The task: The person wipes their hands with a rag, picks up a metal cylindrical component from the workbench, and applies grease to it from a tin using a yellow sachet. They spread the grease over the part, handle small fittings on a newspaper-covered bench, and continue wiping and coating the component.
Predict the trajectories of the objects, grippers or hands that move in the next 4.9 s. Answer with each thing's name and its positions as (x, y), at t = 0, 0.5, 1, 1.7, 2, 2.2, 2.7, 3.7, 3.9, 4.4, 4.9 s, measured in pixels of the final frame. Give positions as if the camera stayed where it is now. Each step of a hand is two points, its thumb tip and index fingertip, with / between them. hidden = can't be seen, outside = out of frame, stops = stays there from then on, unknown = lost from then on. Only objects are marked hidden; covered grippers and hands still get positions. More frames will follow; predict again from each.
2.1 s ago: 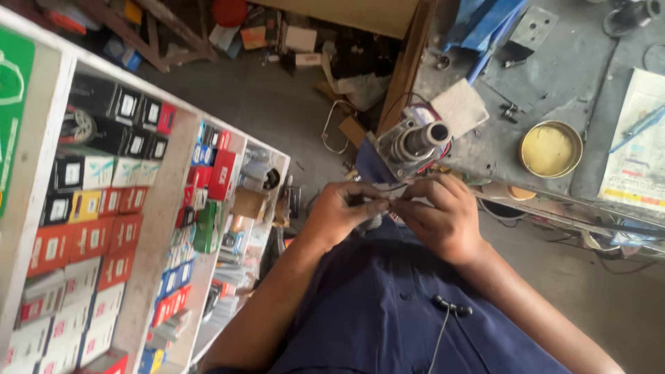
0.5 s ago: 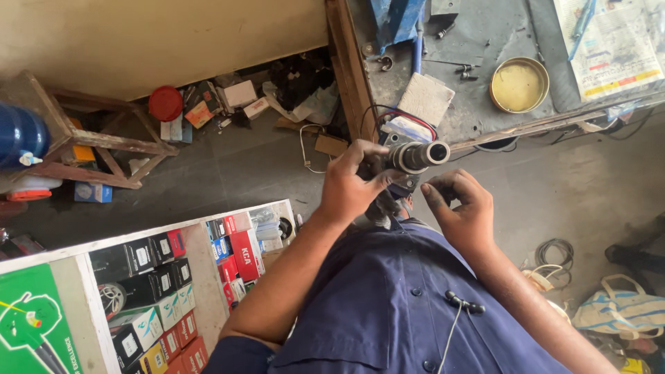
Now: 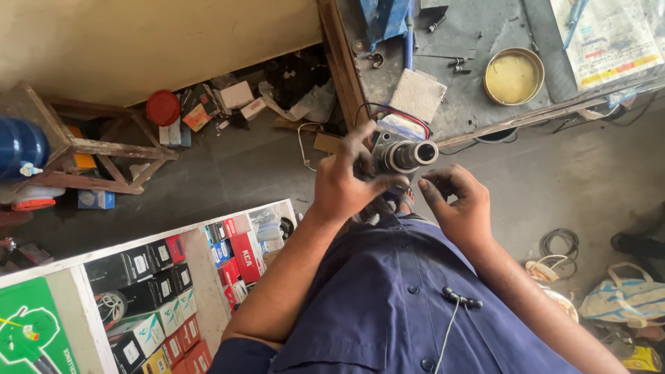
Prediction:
grey cloth rag: (372, 208) (353, 210) (389, 247) (475, 166) (485, 127) (489, 129) (489, 153) (484, 156) (488, 153) stops
round shallow gold tin: (513, 77) (513, 77) (513, 77) (513, 77) (513, 77) (513, 77) (513, 77) (513, 77) (513, 77) (509, 91) (510, 92)
left hand: (406, 182)/(368, 122) (364, 179)/(349, 154) (393, 261)/(391, 238) (466, 165)/(457, 170) (481, 135)/(467, 125) (490, 140)/(473, 131) (493, 171)/(473, 161) (492, 178)/(472, 165) (498, 176)/(476, 163) (499, 168)/(481, 161) (495, 171)/(477, 163)
right hand: (423, 184)/(428, 180) (407, 201)/(411, 191) (401, 240)/(406, 245) (503, 152)/(503, 137) (516, 115)/(512, 87) (513, 107)/(504, 90) (520, 126)/(509, 113) (530, 122)/(523, 117) (533, 120)/(530, 112) (532, 115)/(526, 109) (530, 115)/(525, 109)

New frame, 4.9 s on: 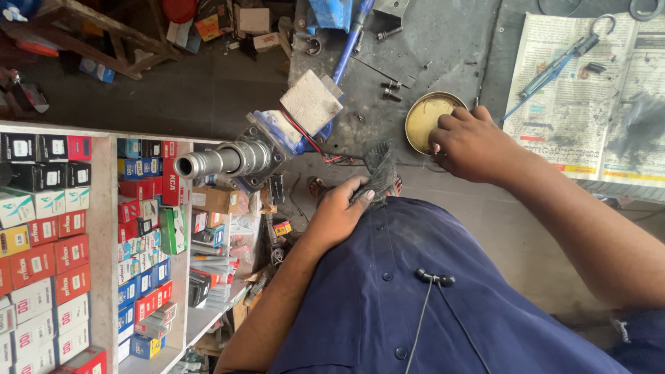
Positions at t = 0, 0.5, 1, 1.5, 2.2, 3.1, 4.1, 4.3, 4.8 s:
grey cloth rag: (378, 172) (388, 169) (378, 172) (373, 180) (367, 189) (362, 134) (335, 220) (305, 233) (260, 229)
tiny steel fitting: hidden hidden hidden hidden hidden hidden hidden (310, 222) (296, 166)
left hand: (371, 194)/(366, 180) (381, 190)/(377, 177) (361, 168)/(371, 175) (375, 180)/(383, 174) (362, 182)/(370, 172) (336, 142)/(342, 123) (344, 209)/(348, 199) (310, 222)/(312, 215) (253, 227)/(258, 218)
right hand: (439, 156)/(439, 147) (451, 150)/(448, 145) (386, 182)/(387, 167) (387, 180)/(377, 168) (378, 189)/(364, 168) (364, 211)/(364, 170) (354, 217)/(341, 202) (320, 226)/(309, 214) (301, 168)/(299, 162)

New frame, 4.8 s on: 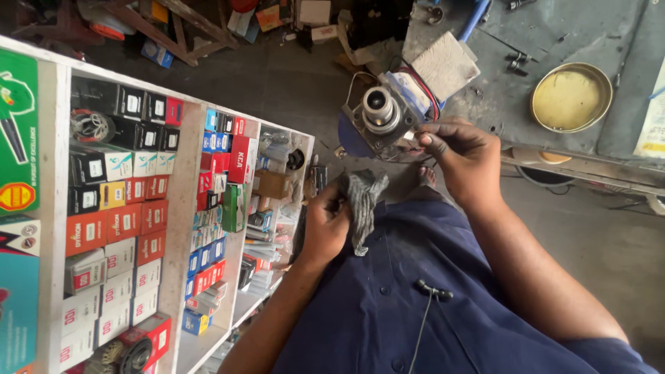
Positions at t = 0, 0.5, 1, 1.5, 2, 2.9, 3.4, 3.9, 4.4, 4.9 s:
grey cloth rag: (362, 205) (359, 159) (360, 175) (361, 178) (358, 177) (470, 162) (460, 168) (466, 164) (467, 160) (461, 160)
tiny steel fitting: (418, 136) (402, 96) hidden hidden hidden hidden hidden hidden hidden hidden
left hand: (355, 202)/(360, 193) (351, 163)/(339, 134) (343, 171)/(333, 144) (345, 171)/(339, 150) (352, 174)/(351, 161) (454, 167)/(453, 162) (446, 171)/(449, 165) (456, 166)/(455, 162) (455, 162)/(455, 159) (448, 162)/(449, 158)
right hand: (424, 139)/(423, 132) (409, 97)/(405, 86) (389, 101)/(380, 90) (405, 121)/(388, 92) (448, 137)/(415, 104) (611, 125)/(580, 120) (584, 131)/(567, 122) (570, 132)/(562, 121) (567, 133)/(554, 117) (555, 126)/(547, 113)

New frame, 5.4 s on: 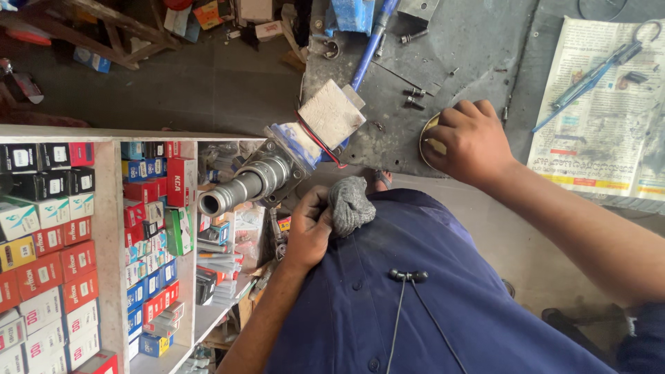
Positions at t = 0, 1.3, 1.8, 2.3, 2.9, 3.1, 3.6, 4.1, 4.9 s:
grey cloth rag: (350, 205) (342, 212) (327, 222) (330, 219) (332, 231) (324, 236) (327, 232) (334, 226) (334, 237)
round shallow gold tin: (449, 141) (428, 125) stops
left hand: (338, 205)/(340, 203) (328, 212)/(331, 208) (337, 210)/(342, 197) (333, 211)/(342, 200) (334, 222)/(342, 219) (332, 226)/(337, 222) (327, 220)/(337, 208) (331, 213)/(345, 200) (332, 234)/(329, 232)
right hand: (429, 146)/(434, 142) (404, 135)/(409, 129) (340, 215)/(334, 199) (346, 224)/(326, 211) (344, 242)/(335, 218) (340, 247)/(326, 224) (338, 233)/(326, 217) (348, 217)/(333, 213) (342, 231)/(334, 220)

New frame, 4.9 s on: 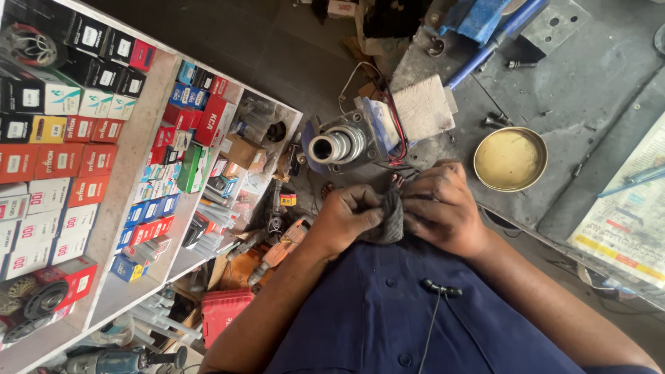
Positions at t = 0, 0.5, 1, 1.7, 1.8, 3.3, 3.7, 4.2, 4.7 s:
grey cloth rag: (388, 218) (357, 215) (296, 162) (266, 119) (263, 115) (270, 132) (268, 136) (269, 143) (294, 156)
tiny steel fitting: hidden (417, 152) (363, 115) (329, 104) (328, 103) hidden hidden hidden hidden
left hand: (382, 215)/(378, 213) (331, 218)/(325, 212) (267, 158)/(275, 160) (254, 104)/(264, 109) (253, 101)/(264, 104) (270, 132)/(269, 120) (268, 135)/(266, 124) (269, 141)/(270, 128) (295, 158)/(293, 136)
right hand: (400, 215)/(402, 201) (417, 158)/(414, 148) (372, 125)/(366, 107) (347, 117)/(334, 93) (343, 120)/(331, 93) (342, 134)/(324, 125) (349, 141)/(339, 131) (344, 132)/(320, 130) (360, 139)/(336, 145)

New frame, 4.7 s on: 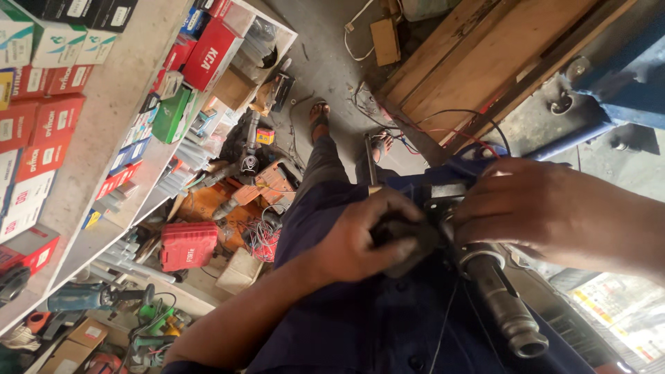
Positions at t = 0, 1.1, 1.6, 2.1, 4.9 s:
grey cloth rag: (410, 242) (393, 218) (323, 198) (301, 214) (311, 152)
left hand: (409, 244)/(411, 214) (396, 215)/(408, 195) (319, 181)/(312, 170) (306, 206)/(313, 202) (311, 152)/(309, 152)
right hand: (488, 237)/(463, 241) (494, 222)/(469, 221) (589, 220)/(568, 208) (529, 273)/(539, 265) unknown

